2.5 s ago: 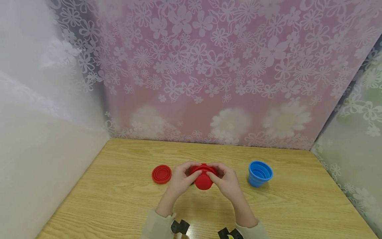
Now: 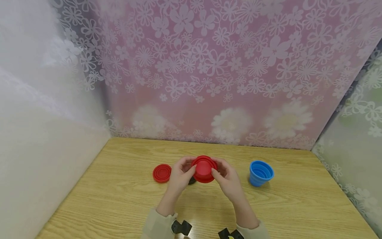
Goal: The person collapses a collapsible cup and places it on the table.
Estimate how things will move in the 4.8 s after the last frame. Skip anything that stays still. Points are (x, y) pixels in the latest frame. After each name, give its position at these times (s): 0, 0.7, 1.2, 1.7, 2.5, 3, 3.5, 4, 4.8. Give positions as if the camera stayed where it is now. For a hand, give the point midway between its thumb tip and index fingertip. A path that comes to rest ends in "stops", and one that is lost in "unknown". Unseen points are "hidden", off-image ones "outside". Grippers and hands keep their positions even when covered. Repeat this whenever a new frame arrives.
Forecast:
red collapsible cup: (204, 169) (207, 167) (201, 164) (204, 164) (206, 166) (202, 160) (202, 162) (203, 163) (204, 166)
left hand: (202, 162) (205, 162) (200, 159) (203, 160) (199, 162) (197, 154) (196, 155) (195, 160) (201, 159)

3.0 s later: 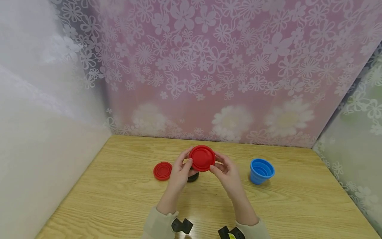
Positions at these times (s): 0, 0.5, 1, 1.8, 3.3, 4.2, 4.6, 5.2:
red collapsible cup: (202, 159) (202, 160) (204, 162) (205, 164) (203, 176) (202, 176) (202, 177) (209, 169)
left hand: (198, 152) (197, 153) (196, 158) (201, 157) (207, 167) (206, 167) (206, 166) (203, 162)
right hand: (215, 159) (215, 160) (219, 159) (218, 158) (209, 166) (208, 167) (209, 166) (218, 160)

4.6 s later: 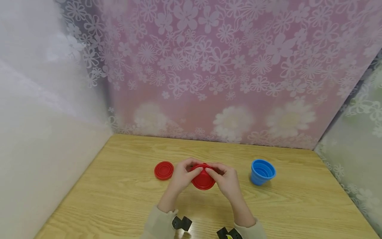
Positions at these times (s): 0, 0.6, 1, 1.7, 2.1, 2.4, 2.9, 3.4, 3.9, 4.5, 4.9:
red collapsible cup: (204, 177) (210, 169) (210, 167) (208, 163) stops
left hand: (208, 166) (204, 161) (204, 163) (202, 161) stops
right hand: (210, 166) (219, 160) (222, 158) (222, 160) (223, 160) stops

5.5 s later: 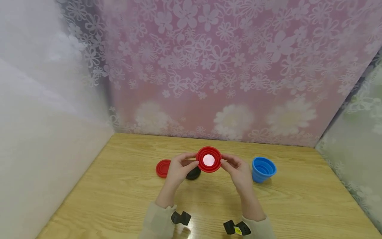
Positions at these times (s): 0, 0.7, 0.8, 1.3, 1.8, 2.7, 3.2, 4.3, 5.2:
red collapsible cup: (209, 159) (216, 159) (215, 160) (219, 167) (223, 169) (220, 172) stops
blue collapsible cup: (263, 170) (263, 170) (263, 170) (263, 170) (263, 170) (263, 170) (263, 170) (263, 170) (256, 165)
left hand: (202, 158) (209, 161) (210, 162) (213, 167) (217, 169) (216, 171) (226, 165) (252, 168) (252, 165)
right hand: (226, 158) (230, 160) (230, 161) (232, 166) (234, 168) (234, 168) (242, 162) (281, 166) (270, 165)

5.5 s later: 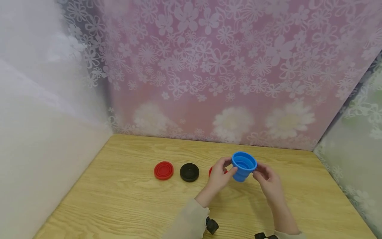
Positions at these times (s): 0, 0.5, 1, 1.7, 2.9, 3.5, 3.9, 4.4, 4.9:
blue collapsible cup: (244, 166) (218, 164) (205, 163) (209, 169) (208, 178) (209, 171) (213, 167) (206, 163) (210, 162)
left hand: (239, 162) (213, 157) (201, 152) (205, 156) (208, 165) (206, 161) (207, 161) (202, 157) (206, 158)
right hand: (257, 166) (233, 158) (219, 155) (220, 159) (217, 167) (218, 164) (223, 161) (219, 159) (222, 159)

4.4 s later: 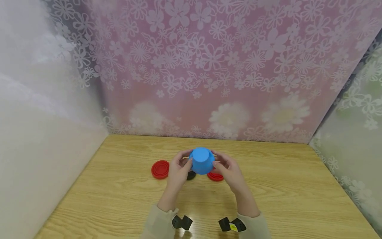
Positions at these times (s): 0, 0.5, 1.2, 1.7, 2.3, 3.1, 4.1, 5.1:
blue collapsible cup: (202, 161) (206, 160) (198, 157) (204, 157) (206, 163) (201, 155) (206, 166) (204, 171)
left hand: (198, 155) (202, 156) (196, 154) (202, 155) (198, 159) (196, 150) (201, 163) (201, 161)

